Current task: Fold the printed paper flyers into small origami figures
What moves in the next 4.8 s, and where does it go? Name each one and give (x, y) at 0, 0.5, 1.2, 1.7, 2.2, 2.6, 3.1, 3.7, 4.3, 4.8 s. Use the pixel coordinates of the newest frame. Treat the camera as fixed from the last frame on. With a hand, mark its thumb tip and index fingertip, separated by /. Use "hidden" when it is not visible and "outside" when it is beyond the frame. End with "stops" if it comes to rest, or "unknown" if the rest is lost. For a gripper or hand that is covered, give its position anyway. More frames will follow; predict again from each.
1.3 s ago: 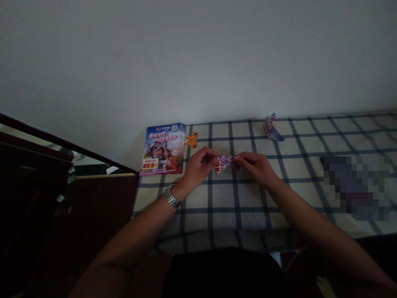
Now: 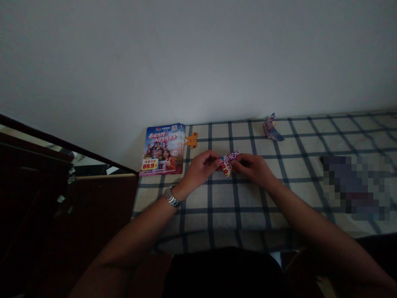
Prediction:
left hand: (223, 162)/(220, 163) (222, 161)/(218, 162) (223, 164)/(219, 161) (222, 161)/(218, 160) (223, 162)/(218, 159) (223, 161)/(219, 157) (224, 163)/(225, 154) (229, 169)/(228, 153) stops
right hand: (231, 163)/(234, 170) (229, 166)/(231, 173) (229, 166)/(233, 172) (228, 168)/(231, 175) (228, 169)/(232, 175) (230, 164)/(229, 166) (231, 162)/(233, 167) (229, 164)/(231, 168) (229, 166)/(229, 160) (229, 165)/(229, 158)

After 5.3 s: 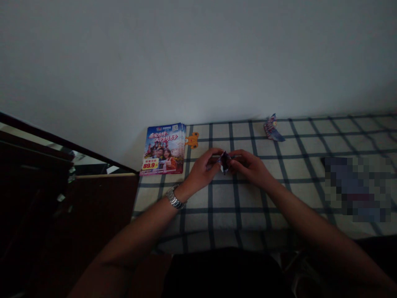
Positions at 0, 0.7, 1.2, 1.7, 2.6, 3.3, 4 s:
left hand: (223, 163)/(224, 155) (220, 160)/(225, 153) (219, 161)/(226, 155) (225, 165)/(224, 156) (223, 161)/(221, 155) (224, 162)/(220, 161) (225, 164)/(223, 163)
right hand: (231, 164)/(228, 158) (235, 158)/(230, 154) (234, 160)/(231, 157) (232, 164)/(229, 158) (227, 173)/(229, 166) (227, 171)/(228, 170) (227, 171)/(228, 172)

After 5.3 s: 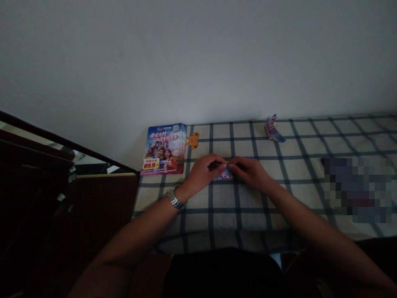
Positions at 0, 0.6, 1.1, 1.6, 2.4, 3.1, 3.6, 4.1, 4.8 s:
folded printed paper flyer: (225, 172) (226, 169) (226, 167) (228, 170) (229, 166) (231, 171) (230, 169) (228, 164) (229, 163)
right hand: (230, 167)/(230, 171) (232, 163)/(232, 168) (231, 163)/(230, 166) (227, 170)/(228, 170) (229, 167)/(231, 168) (231, 163)/(232, 165) (232, 161)/(234, 162) (232, 162)/(231, 159) (228, 169)/(232, 168)

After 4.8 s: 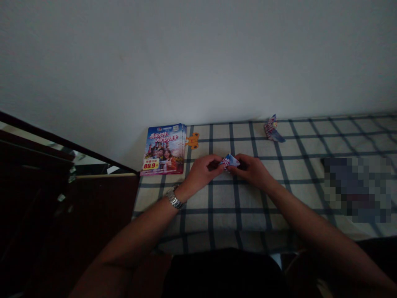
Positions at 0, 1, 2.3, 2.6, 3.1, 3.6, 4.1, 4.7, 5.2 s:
left hand: (226, 166)/(225, 166) (223, 163)/(222, 161) (220, 159)/(219, 157) (215, 154)/(213, 152) (215, 154)/(211, 153) (216, 155)/(214, 154) (218, 163)/(221, 158) (219, 164)/(218, 161) (218, 163)/(216, 160)
right hand: (228, 169)/(232, 168) (226, 172)/(227, 166) (237, 159)/(236, 158) (240, 155)/(238, 153) (238, 157)/(238, 153) (234, 163)/(231, 159) (235, 162)/(232, 159) (232, 168)/(231, 161) (233, 165)/(235, 162)

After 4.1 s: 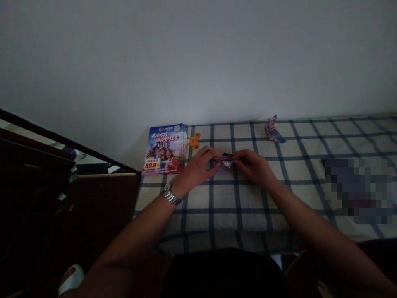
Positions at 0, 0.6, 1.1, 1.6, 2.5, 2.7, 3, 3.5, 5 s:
left hand: (219, 164)/(222, 158) (220, 164)/(219, 161) (219, 163)/(216, 160) (218, 163)/(218, 160) (223, 167)/(225, 164) (224, 168)/(226, 163) (224, 167)/(226, 162) (223, 166)/(223, 159) (225, 170)/(229, 162)

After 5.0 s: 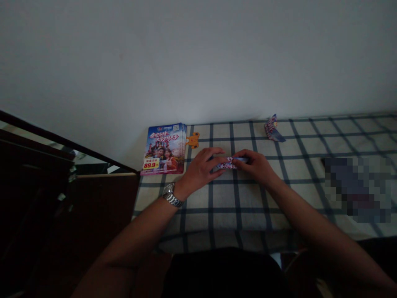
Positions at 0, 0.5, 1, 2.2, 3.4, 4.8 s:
right hand: (233, 161)/(233, 158) (233, 161)/(233, 161) (231, 167)/(230, 162) (232, 165)/(232, 164) (232, 164)/(233, 164) (230, 167)/(230, 166)

